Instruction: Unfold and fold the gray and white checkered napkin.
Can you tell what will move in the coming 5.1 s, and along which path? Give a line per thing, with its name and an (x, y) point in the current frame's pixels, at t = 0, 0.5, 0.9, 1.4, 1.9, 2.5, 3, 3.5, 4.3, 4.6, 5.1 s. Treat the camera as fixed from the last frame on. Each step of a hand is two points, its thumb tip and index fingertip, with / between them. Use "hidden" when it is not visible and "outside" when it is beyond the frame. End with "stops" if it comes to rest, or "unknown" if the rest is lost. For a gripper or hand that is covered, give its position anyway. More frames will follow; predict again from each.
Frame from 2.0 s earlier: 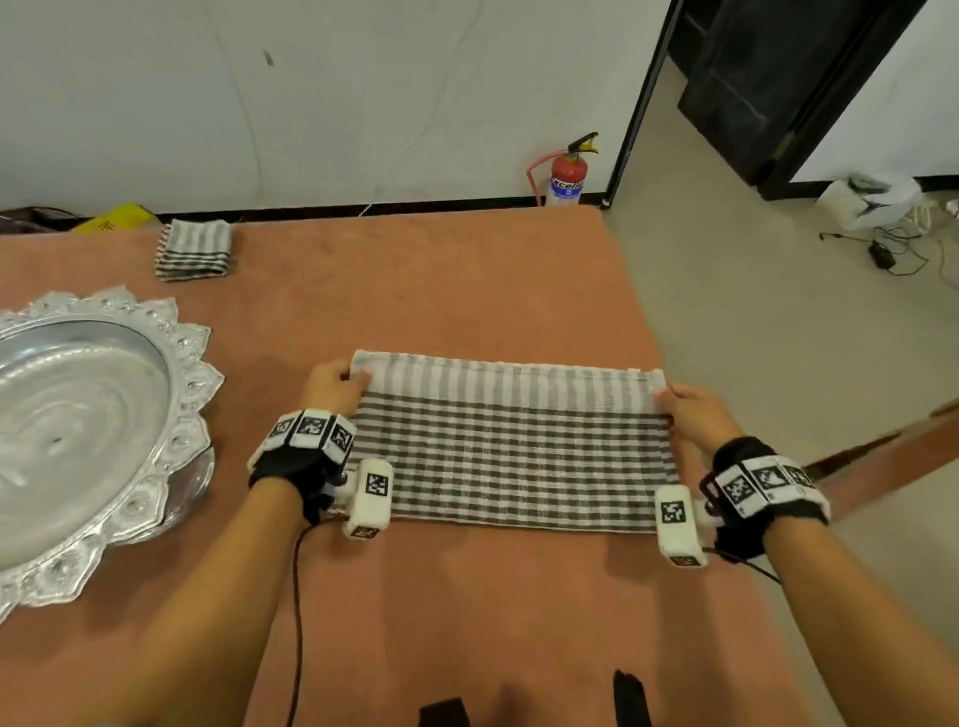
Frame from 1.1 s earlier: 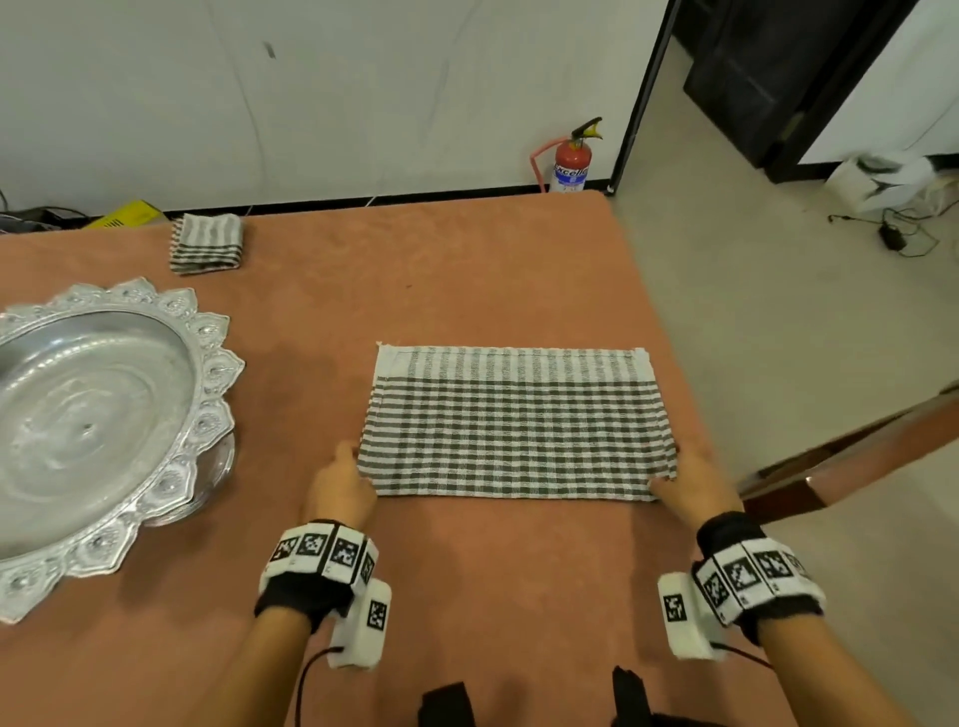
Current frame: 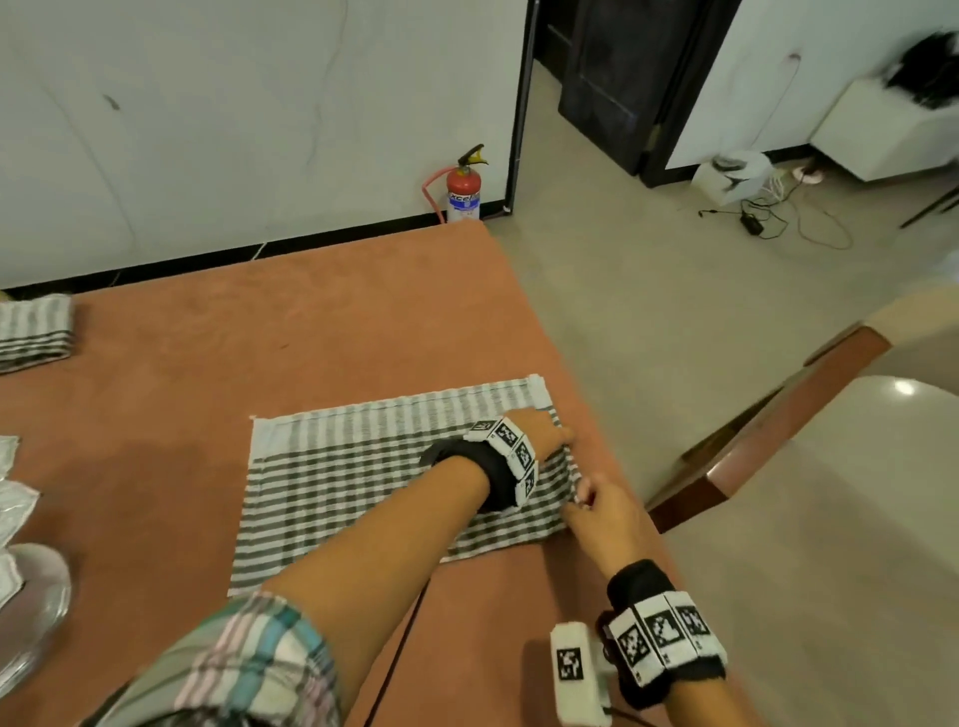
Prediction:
gray and white checkered napkin: (382, 472) (425, 459) (347, 478) (340, 485) (317, 492) (325, 490) (335, 489) (335, 489) (327, 501) (333, 555) (328, 614)
left hand: (549, 441)/(558, 432) (446, 410)/(434, 393) (275, 434)/(274, 407) (242, 441)/(247, 412) (202, 523)/(226, 513) (229, 585)/(224, 584) (281, 530)/(287, 468) (308, 468)/(303, 424) (249, 587)/(231, 562) (259, 645)/(238, 583) outside/(277, 699)
right hand: (574, 508)/(582, 507) (446, 525)/(417, 516) (309, 596)/(269, 575) (294, 611)/(263, 601) (363, 528)/(344, 534) (283, 591)/(272, 552) (373, 518)/(380, 467) (352, 456)/(355, 409) (403, 549)/(382, 535) (427, 594)/(409, 613) (431, 582)/(430, 593)

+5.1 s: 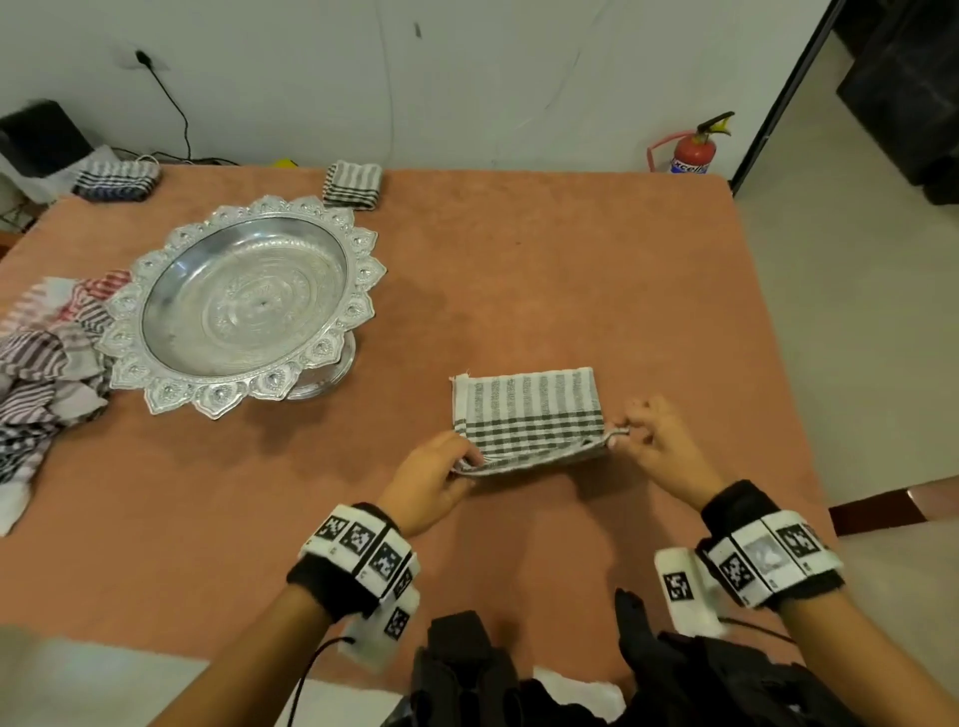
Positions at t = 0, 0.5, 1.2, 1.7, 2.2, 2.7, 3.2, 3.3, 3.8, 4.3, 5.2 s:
gray and white checkered napkin: (529, 421) (530, 408) (524, 402) (537, 403) (484, 401) (472, 401) (482, 397) (480, 402) (482, 408) (524, 363) (668, 194)
left hand: (468, 472)/(478, 461) (468, 380)/(457, 371) (511, 420)/(501, 378) (521, 422)/(522, 384) (451, 406)/(455, 360) (430, 401)/(436, 366) (468, 411)/(472, 395) (468, 416)/(474, 405) (450, 412)/(452, 403) (507, 369)/(497, 356) (654, 185)/(654, 171)
right hand: (605, 440)/(612, 438) (585, 369)/(587, 379) (524, 427)/(520, 384) (571, 405)/(594, 405) (493, 386)/(494, 358) (487, 404)/(477, 393) (493, 435)/(483, 387) (490, 427)/(491, 384) (502, 412)/(521, 363) (528, 360)/(529, 340) (689, 189)/(685, 175)

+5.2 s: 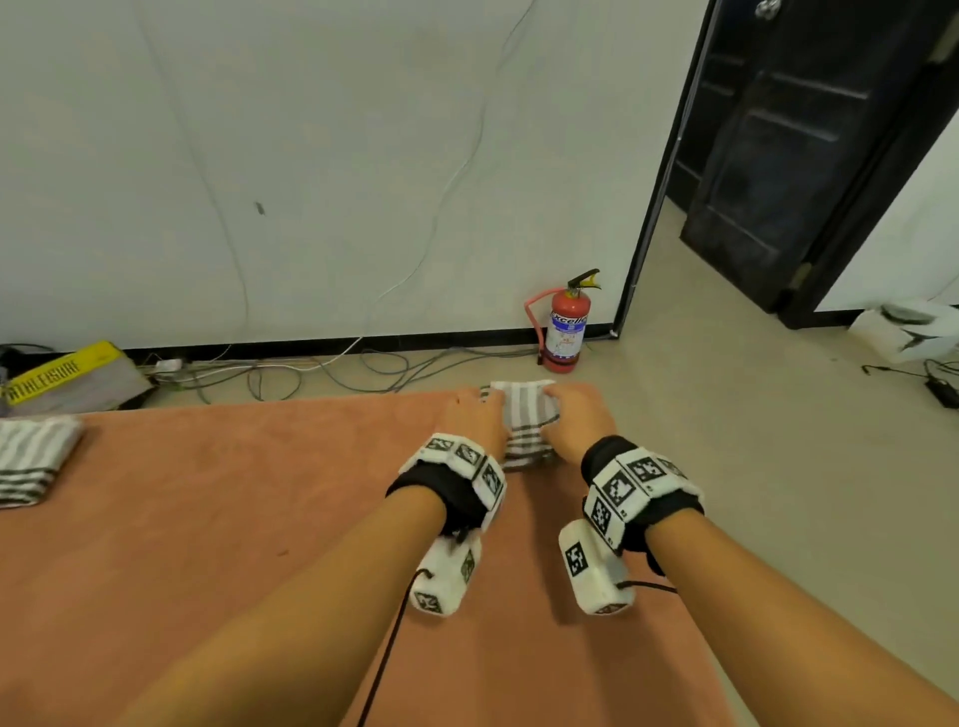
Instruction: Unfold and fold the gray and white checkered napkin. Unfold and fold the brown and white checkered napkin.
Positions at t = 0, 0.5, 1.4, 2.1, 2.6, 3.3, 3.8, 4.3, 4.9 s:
left hand: (497, 420)/(497, 395) (446, 493)/(460, 435) unknown
right hand: (548, 419)/(542, 395) (500, 491)/(501, 486) unknown

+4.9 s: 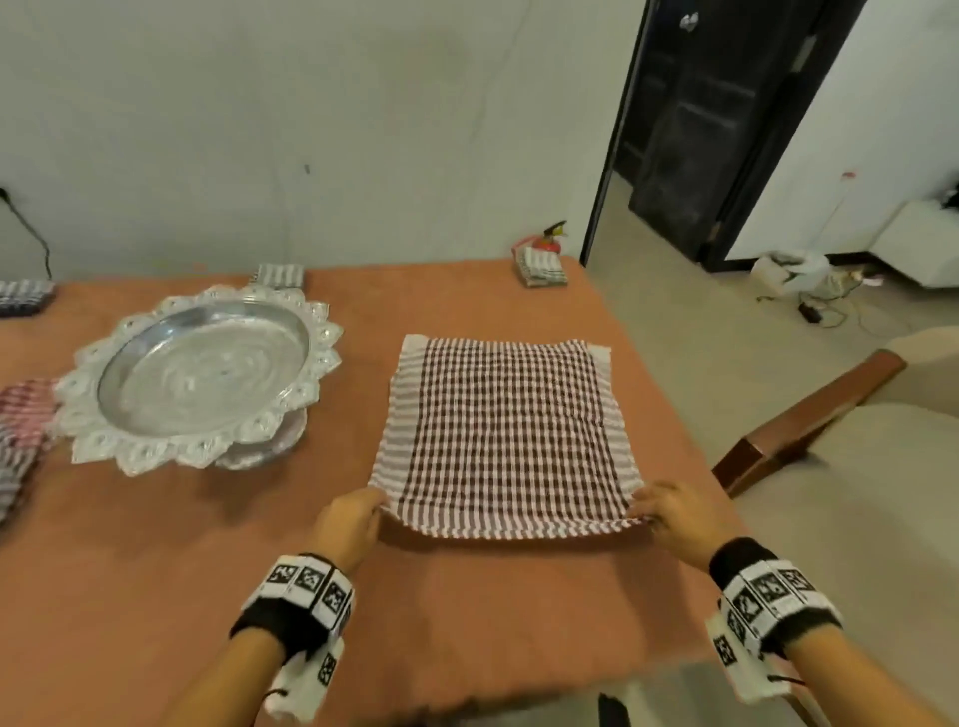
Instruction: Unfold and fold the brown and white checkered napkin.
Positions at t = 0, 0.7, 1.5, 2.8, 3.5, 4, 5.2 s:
brown and white checkered napkin: (505, 435) (502, 480) (502, 480) (502, 480) (502, 480) (502, 480) (508, 465)
left hand: (371, 514)/(386, 511) (476, 555)/(476, 510) (400, 496)/(398, 460) (433, 384)/(423, 361) (473, 458)/(471, 426) (455, 513)/(448, 474) (378, 550)/(378, 552)
right hand: (649, 520)/(618, 516) (515, 573)/(508, 533) (568, 507)/(580, 473) (547, 390)/(558, 373) (506, 461)/(515, 431) (536, 533)/(542, 494) (661, 587)/(653, 596)

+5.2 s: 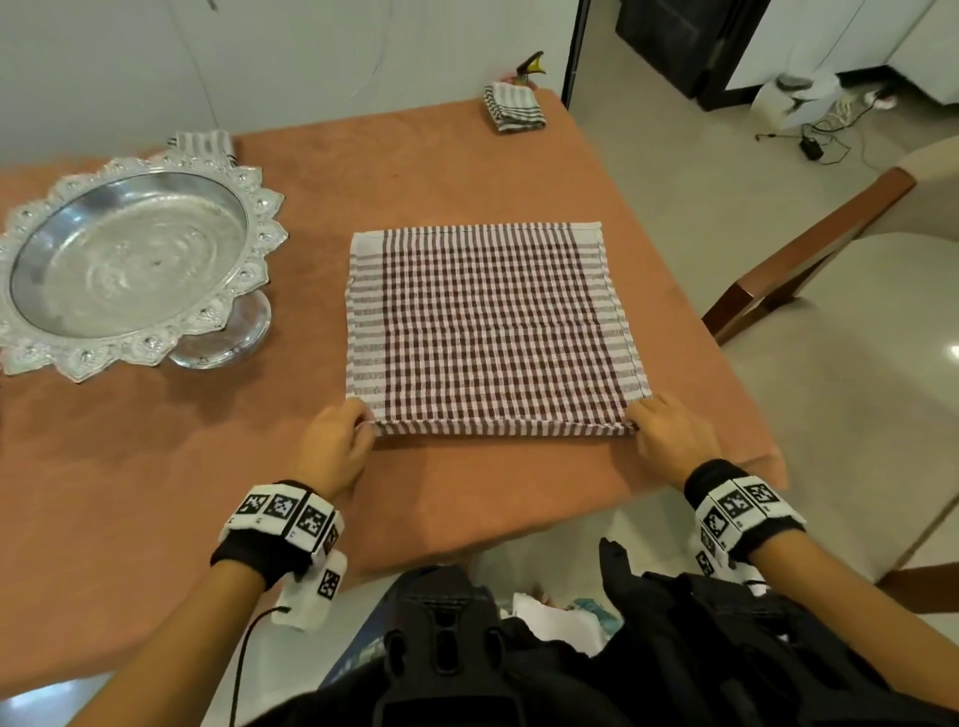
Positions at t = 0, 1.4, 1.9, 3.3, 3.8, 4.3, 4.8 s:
brown and white checkered napkin: (491, 330) (496, 293) (486, 282) (485, 281) (485, 281) (459, 271) (464, 265)
left hand: (366, 422)/(367, 425) (363, 250)/(346, 234) (350, 316)/(346, 300) (416, 276)/(395, 245) (411, 251)/(396, 229) (544, 241)/(578, 221) (602, 262)/(604, 265)
right hand: (648, 425)/(640, 435) (586, 226)/(596, 218) (612, 291)/(619, 280) (566, 280)/(567, 250) (550, 244)/(559, 223) (579, 294)/(591, 306) (599, 282)/(598, 273)

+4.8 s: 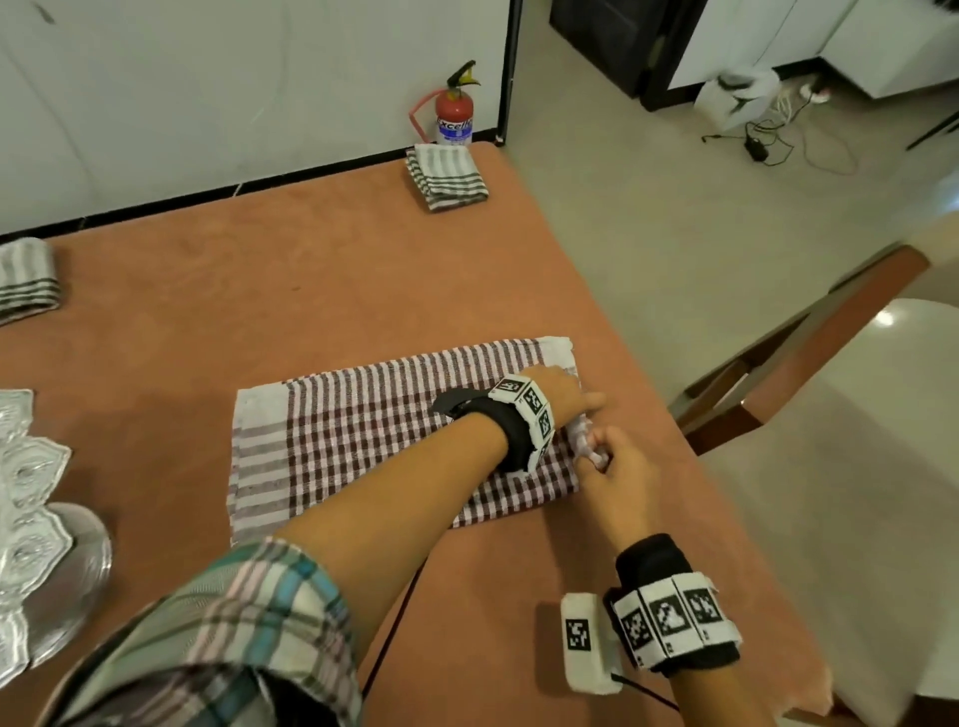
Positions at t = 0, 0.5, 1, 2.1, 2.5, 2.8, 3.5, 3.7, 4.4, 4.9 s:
brown and white checkered napkin: (397, 427) (394, 440) (352, 457) (306, 470) (315, 465) (329, 488) (414, 641) (414, 641) (414, 641) (411, 668)
left hand: (580, 409)/(580, 402) (378, 374)/(406, 372) (251, 438)/(274, 396) (195, 535)/(204, 521) (245, 556)/(219, 530) (277, 573)/(251, 536) (366, 703)/(341, 638) (414, 657)/(379, 594) (393, 604)/(352, 543) outside
right hand: (580, 457)/(580, 450) (417, 489)/(427, 490) (344, 594)/(295, 557) (284, 594)/(252, 574) (385, 515)/(417, 458) (416, 523)/(441, 469) (479, 646)/(459, 575) (448, 642)/(424, 574) (439, 555)/(428, 484) (532, 648)/(509, 578)

